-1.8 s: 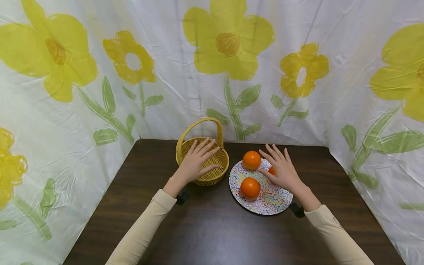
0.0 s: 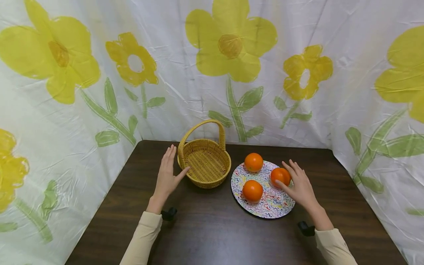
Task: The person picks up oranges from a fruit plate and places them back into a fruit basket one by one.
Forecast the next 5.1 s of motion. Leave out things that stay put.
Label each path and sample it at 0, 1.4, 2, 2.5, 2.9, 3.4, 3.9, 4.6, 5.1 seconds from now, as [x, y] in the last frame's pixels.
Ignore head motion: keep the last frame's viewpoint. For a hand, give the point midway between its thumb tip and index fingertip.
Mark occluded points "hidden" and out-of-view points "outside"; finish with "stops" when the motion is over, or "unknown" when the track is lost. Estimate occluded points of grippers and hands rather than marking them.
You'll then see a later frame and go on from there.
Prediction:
orange: [280, 178] [280, 178] [279, 177] [277, 174] [272, 169] [266, 163] [259, 158] [246, 156] [238, 156]
left hand: [180, 158] [184, 167] stops
right hand: [277, 172] [277, 176] [277, 177] [274, 173] [270, 168] [264, 163] [256, 158] [243, 155] [235, 155]

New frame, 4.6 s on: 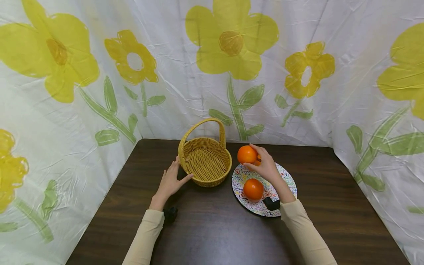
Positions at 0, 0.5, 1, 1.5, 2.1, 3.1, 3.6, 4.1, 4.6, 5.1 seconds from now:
orange: [247, 155] [239, 155] [232, 154] [227, 154] [223, 155] [218, 157] [217, 157] [213, 157] stops
right hand: [244, 154] [236, 154] [228, 153] [222, 153] [218, 154] [213, 155] [212, 155] [211, 154] [213, 154] [218, 154]

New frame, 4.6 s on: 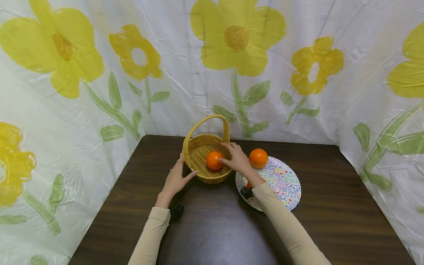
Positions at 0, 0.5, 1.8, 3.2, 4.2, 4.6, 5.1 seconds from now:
right hand: [217, 151] [222, 152] [241, 160] [250, 171] [250, 180] stops

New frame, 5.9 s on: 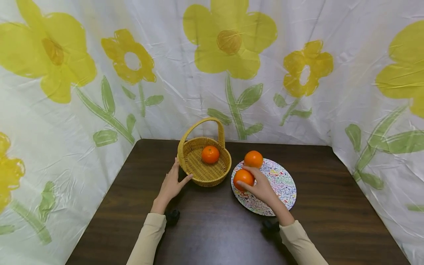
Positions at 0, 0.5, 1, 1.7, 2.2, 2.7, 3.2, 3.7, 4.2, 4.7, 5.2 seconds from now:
orange: [243, 180] [237, 174] [231, 170] [225, 167] [222, 166] [217, 166] [213, 167] [210, 169] [208, 169] [205, 169] [200, 169]
right hand: [237, 175] [230, 170] [224, 167] [218, 164] [215, 162] [210, 163] [205, 165] [202, 166] [200, 167] [197, 165] [192, 166]

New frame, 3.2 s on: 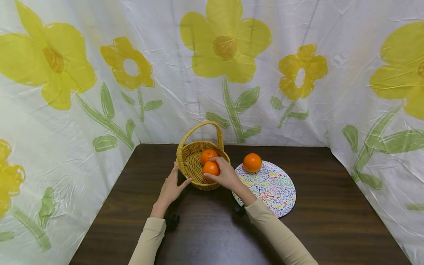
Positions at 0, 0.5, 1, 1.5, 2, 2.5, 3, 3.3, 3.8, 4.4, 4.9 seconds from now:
orange: [211, 170] [209, 171] [206, 172] [203, 172] [199, 172] [197, 172] [198, 172] stops
right hand: [204, 168] [201, 169] [199, 170] [196, 168] [191, 170] [189, 170] [190, 169] [192, 170] [194, 171] [200, 172] [208, 171]

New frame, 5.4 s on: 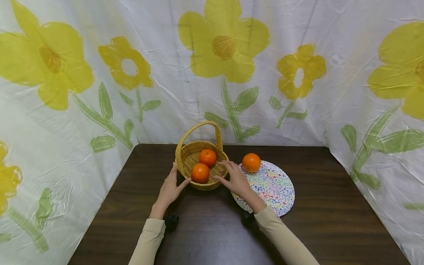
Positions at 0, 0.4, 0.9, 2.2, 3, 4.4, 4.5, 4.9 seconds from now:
orange: [251, 163] [251, 163] [251, 163] [251, 163] [250, 162] [244, 159] [243, 159] [239, 158]
right hand: [214, 171] [222, 170] [231, 168] [248, 159] [246, 158] [239, 156] [238, 155] [235, 154]

